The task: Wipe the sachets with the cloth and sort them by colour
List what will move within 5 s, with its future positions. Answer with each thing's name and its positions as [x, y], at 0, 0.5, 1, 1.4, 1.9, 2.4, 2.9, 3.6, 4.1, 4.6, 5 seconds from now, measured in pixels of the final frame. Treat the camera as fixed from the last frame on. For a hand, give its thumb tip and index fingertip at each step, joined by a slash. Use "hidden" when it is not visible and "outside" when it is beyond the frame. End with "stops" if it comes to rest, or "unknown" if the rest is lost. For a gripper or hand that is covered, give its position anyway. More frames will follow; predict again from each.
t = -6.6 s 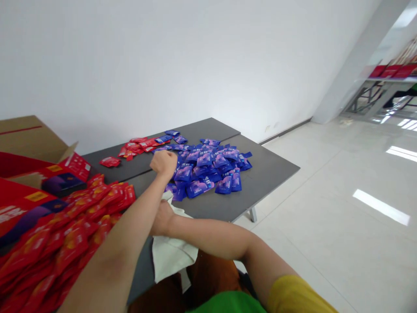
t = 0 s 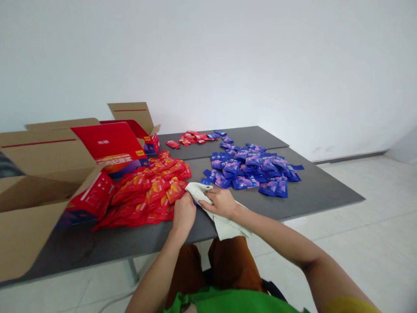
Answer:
white cloth: [218, 214] [219, 217] [220, 213] [220, 213] [217, 210] [201, 192] [202, 193] [209, 219] [203, 200] [197, 193] [200, 193]
left hand: [190, 197]/[195, 197] [201, 203]/[204, 197] [199, 204]/[203, 199] [197, 205]/[201, 207] [195, 213]/[194, 215] [265, 202]/[263, 204] [262, 195]/[262, 194] [225, 153]/[219, 155] [184, 143]/[178, 143] [175, 142]/[178, 144] [178, 140]/[177, 138]
right hand: [201, 202]/[206, 200] [200, 210]/[203, 202] [204, 212]/[200, 195] [200, 194]/[205, 187] [201, 190]/[205, 183] [194, 192]/[203, 188] [194, 191]/[201, 186] [195, 191]/[200, 187] [194, 198]/[200, 185] [192, 206]/[198, 188] [196, 199]/[199, 186]

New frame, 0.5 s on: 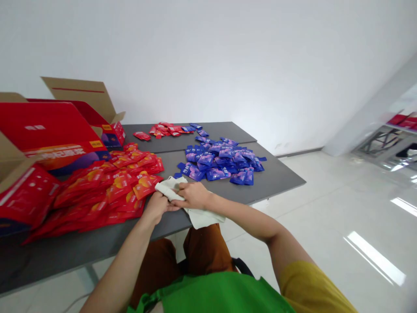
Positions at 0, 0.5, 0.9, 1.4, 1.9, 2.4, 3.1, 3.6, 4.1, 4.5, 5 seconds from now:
white cloth: [193, 207] [193, 203] [194, 203] [191, 201] [174, 184] [176, 185] [183, 211] [176, 192] [170, 186] [173, 185] [189, 189]
blue sachet: hidden hidden [176, 196] [168, 199] hidden hidden hidden hidden hidden hidden hidden
red sachet: [142, 136] [142, 136] [142, 136] [142, 136] [142, 136] [142, 136] [142, 136] [145, 136] [149, 137] [150, 132] [156, 153]
left hand: [174, 195]/[177, 189] [172, 196]/[177, 192] [170, 198]/[175, 200] [165, 205]/[165, 207] [234, 189]/[233, 190] [233, 183]/[233, 182] [199, 144]/[193, 146] [155, 134]/[149, 134] [145, 133]/[148, 135] [148, 130]/[147, 128] unknown
right hand: [173, 202]/[176, 194] [176, 204]/[173, 187] [173, 186]/[179, 180] [174, 182]/[179, 176] [167, 184]/[176, 181] [167, 184]/[175, 179] [167, 184]/[174, 180] [166, 191]/[174, 178] [164, 199]/[172, 181] [169, 192]/[173, 178] [185, 167]/[186, 173]

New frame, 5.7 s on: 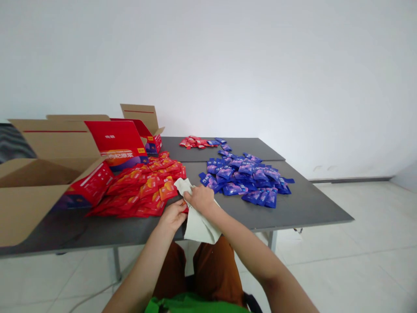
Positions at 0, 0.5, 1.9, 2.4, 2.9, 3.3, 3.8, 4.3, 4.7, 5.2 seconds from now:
white cloth: [198, 217] [202, 219] [196, 225] [218, 218] [199, 224] [208, 221] [209, 223] [208, 218] [207, 216] [210, 209]
red sachet: [186, 209] [188, 206] [199, 193] [198, 202] [199, 195] [192, 206] [197, 193] [193, 192] [190, 190] [192, 204]
left hand: [189, 207]/[192, 196] [190, 204]/[192, 196] [190, 216]/[193, 201] [190, 205]/[186, 196] [201, 229]/[201, 223] [195, 218]/[195, 218] [193, 213]/[189, 222] [196, 213]/[191, 223] [195, 214]/[192, 223] [190, 216]/[190, 220]
right hand: [185, 193]/[193, 193] [189, 191]/[198, 194] [185, 213]/[193, 212] [213, 192]/[219, 200] [191, 207]/[199, 210] [195, 196]/[203, 196] [194, 215]/[194, 207] [197, 215]/[193, 206] [195, 209]/[192, 201] [199, 193]/[198, 185]

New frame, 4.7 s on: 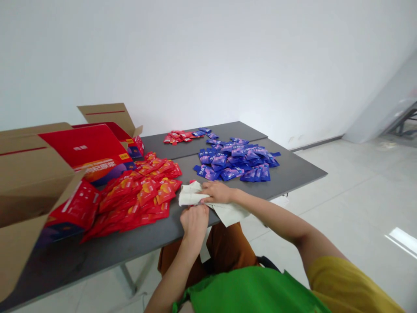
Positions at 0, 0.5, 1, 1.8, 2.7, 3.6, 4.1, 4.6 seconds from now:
white cloth: [214, 203] [215, 196] [229, 191] [213, 209] [211, 205] [212, 184] hidden hidden
red sachet: [192, 183] [198, 196] [205, 189] [183, 197] hidden hidden hidden hidden
left hand: [203, 204]/[201, 213] [199, 207]/[199, 211] [206, 195]/[199, 193] [178, 196]/[178, 197] [129, 171]/[111, 176] [176, 143]/[172, 144] unknown
right hand: [201, 200]/[195, 193] [200, 184]/[197, 177] [220, 182]/[218, 172] [202, 193]/[206, 188] [205, 192]/[207, 188] [212, 186]/[210, 185] unknown

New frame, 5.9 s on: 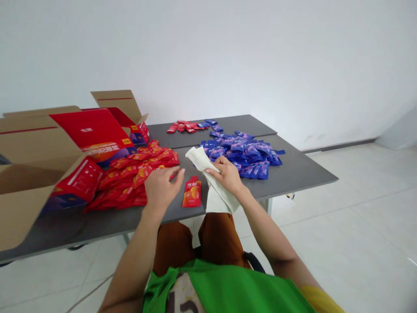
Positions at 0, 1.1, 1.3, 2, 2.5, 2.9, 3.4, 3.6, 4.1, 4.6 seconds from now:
white cloth: [214, 183] [205, 207] [201, 195] [197, 200] [202, 195] [199, 195] [212, 201] [214, 196] [215, 194] [212, 192]
red sachet: [192, 193] [188, 179] [186, 195] [183, 199] [188, 198] [191, 198] [195, 199] [196, 196] hidden hidden
left hand: [182, 173]/[181, 169] [194, 202]/[194, 207] [195, 202]/[194, 206] [195, 204]/[195, 209] [195, 205]/[195, 209] [195, 204]/[195, 208] [196, 194]/[184, 190] [190, 195]/[189, 194] [121, 156]/[119, 157] [113, 158]/[100, 158]
right hand: [206, 171]/[205, 165] [195, 204]/[193, 197] [190, 187]/[192, 182] [189, 194]/[191, 186] [192, 190]/[197, 184] [185, 195]/[190, 187] [201, 186]/[209, 181] [205, 180]/[213, 175] [209, 180]/[213, 176] [210, 182]/[212, 176]

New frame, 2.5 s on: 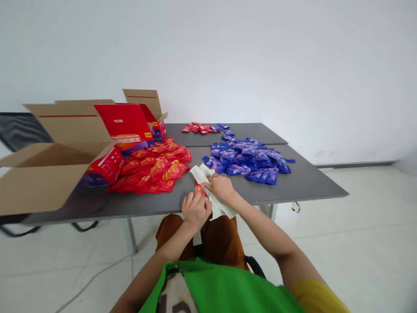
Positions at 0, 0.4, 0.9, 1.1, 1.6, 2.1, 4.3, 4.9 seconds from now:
white cloth: [212, 191] [210, 191] [221, 198] [224, 194] [224, 192] [221, 190] [221, 190] [203, 186]
left hand: [205, 199]/[205, 203] [206, 198]/[204, 202] [208, 188]/[196, 184] [201, 189]/[200, 189] [147, 146]/[145, 147] [139, 147]/[128, 146] unknown
right hand: [204, 185]/[208, 180] [198, 188]/[202, 182] [212, 182]/[219, 180] [217, 177]/[223, 175] [220, 178]/[224, 175] [220, 180]/[223, 176] [220, 178]/[224, 180] [196, 174]/[197, 171]

